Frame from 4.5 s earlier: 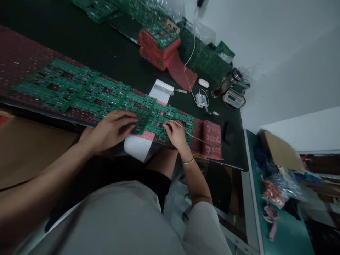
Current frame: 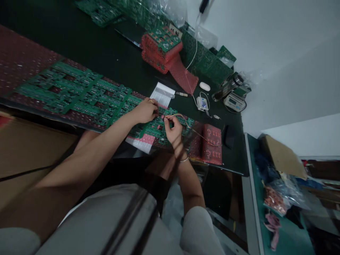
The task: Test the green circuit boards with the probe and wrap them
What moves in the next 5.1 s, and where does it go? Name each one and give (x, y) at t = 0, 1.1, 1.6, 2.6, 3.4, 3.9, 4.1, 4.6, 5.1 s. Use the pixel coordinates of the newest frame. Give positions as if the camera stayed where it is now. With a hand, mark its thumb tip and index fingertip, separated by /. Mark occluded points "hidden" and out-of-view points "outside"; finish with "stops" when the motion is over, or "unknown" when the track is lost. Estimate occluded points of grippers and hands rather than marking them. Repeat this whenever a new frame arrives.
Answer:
test probe with multicolored wires: (166, 117) (150, 97) (150, 97) (150, 97) (152, 95) (152, 96) (142, 109) (138, 118) (137, 118)
left hand: (157, 115)/(157, 115) (128, 137)/(134, 128) (124, 142)/(130, 138) (133, 131)/(135, 134) (145, 106)/(146, 108) (136, 111)/(147, 111) (136, 113)/(147, 110) (117, 116)/(127, 106) (133, 145)/(137, 143)
right hand: (165, 118)/(164, 119) (146, 96)/(148, 100) (146, 97)/(148, 99) (145, 97)/(147, 97) (149, 94)/(150, 98) (149, 95)/(151, 100) (138, 110)/(142, 114) (133, 120)/(137, 122) (131, 120)/(137, 122)

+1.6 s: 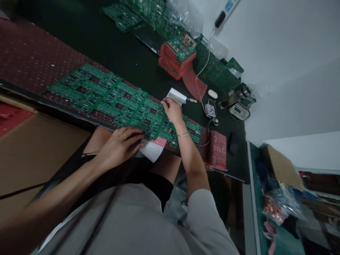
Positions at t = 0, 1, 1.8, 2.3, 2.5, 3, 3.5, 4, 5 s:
test probe with multicolored wires: (164, 101) (164, 101) (166, 100) (168, 101) (159, 113) (154, 121) stops
left hand: (142, 142)/(146, 139) (150, 133)/(150, 136) (159, 109)/(159, 111) (150, 114)/(160, 114) (151, 115)/(159, 113) (137, 119)/(146, 110) (149, 146)/(152, 144) (151, 145)/(153, 149) (148, 134)/(150, 133)
right hand: (160, 101)/(162, 103) (160, 101)/(161, 101) (164, 99)/(164, 102) (165, 100)/(166, 104) (156, 114)/(158, 117) (149, 122)/(152, 124) stops

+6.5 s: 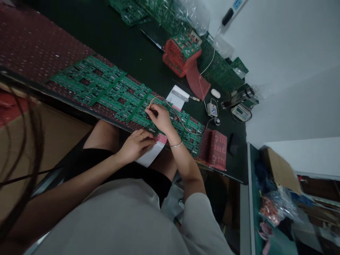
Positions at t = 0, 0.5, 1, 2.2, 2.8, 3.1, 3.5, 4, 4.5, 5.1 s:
test probe with multicolored wires: (148, 108) (149, 107) (162, 101) (153, 84) (144, 81) (143, 81) (144, 81) (145, 81) (145, 82) (147, 81)
left hand: (153, 142)/(156, 143) (143, 118)/(144, 119) (147, 102)/(147, 104) (148, 114)/(148, 109) (127, 133)/(131, 123) (131, 138)/(138, 132) (140, 142)/(145, 137) (157, 145)/(158, 146) (138, 109)/(139, 112) (136, 92)/(136, 94)
right hand: (143, 109)/(146, 111) (144, 108)/(146, 111) (159, 102)/(159, 104) (150, 84)/(152, 85) (140, 82)/(141, 85) (139, 81)/(141, 85) (140, 82)/(142, 86) (142, 82)/(144, 85) (142, 82)/(142, 84) (144, 80)/(144, 84)

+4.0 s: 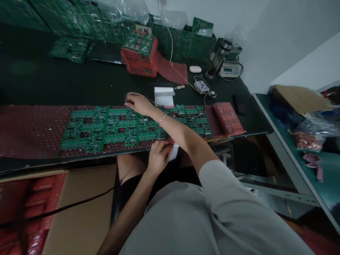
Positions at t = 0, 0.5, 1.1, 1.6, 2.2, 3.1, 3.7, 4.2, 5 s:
test probe with multicolored wires: (127, 101) (126, 101) (128, 99) (128, 99) (125, 127) (124, 123) (125, 125) (124, 126) (113, 121)
left hand: (172, 147)/(174, 146) (137, 128)/(140, 129) (126, 115)/(128, 116) (123, 123)/(131, 118) (115, 144)/(118, 139) (174, 146)/(175, 146) (122, 141)/(123, 142) (125, 140)/(127, 141) (134, 148)/(134, 142)
right hand: (125, 103)/(128, 105) (124, 103)/(126, 105) (125, 100)/(128, 103) (125, 100)/(128, 104) (121, 129)/(125, 131) (122, 128)/(126, 129) (121, 128)/(124, 129) (122, 129)/(125, 129) (111, 125)/(111, 128)

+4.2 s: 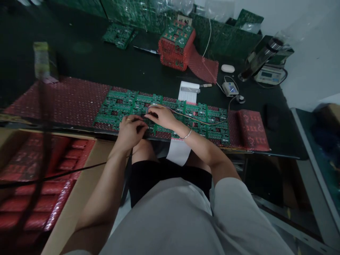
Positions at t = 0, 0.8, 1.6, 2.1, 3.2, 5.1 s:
test probe with multicolored wires: (147, 112) (139, 106) (136, 102) (136, 102) (160, 98) (157, 96)
left hand: (145, 125)/(146, 126) (152, 135)/(152, 129) (170, 142)/(172, 138) (189, 147)/(189, 146) (135, 101)/(136, 104) unknown
right hand: (145, 115)/(147, 115) (137, 108)/(136, 111) (133, 106)/(139, 108) (133, 107)/(141, 109) (156, 99)/(158, 101) (152, 97)/(154, 100)

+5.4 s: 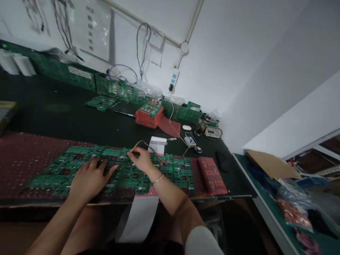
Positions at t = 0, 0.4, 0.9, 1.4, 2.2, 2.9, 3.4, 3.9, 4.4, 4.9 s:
test probe with multicolored wires: (130, 151) (120, 145) (96, 147) (93, 145) (97, 145) (100, 141) (100, 140) (100, 140) (100, 139) (108, 144)
right hand: (127, 153)/(128, 155) (114, 146)/(115, 146) (91, 146)/(97, 148) (89, 146)/(95, 149) (94, 147)/(98, 149) (97, 145)/(103, 143) (100, 138)/(106, 141) (98, 142)/(104, 143) (96, 137)/(105, 144) (116, 139)/(114, 151)

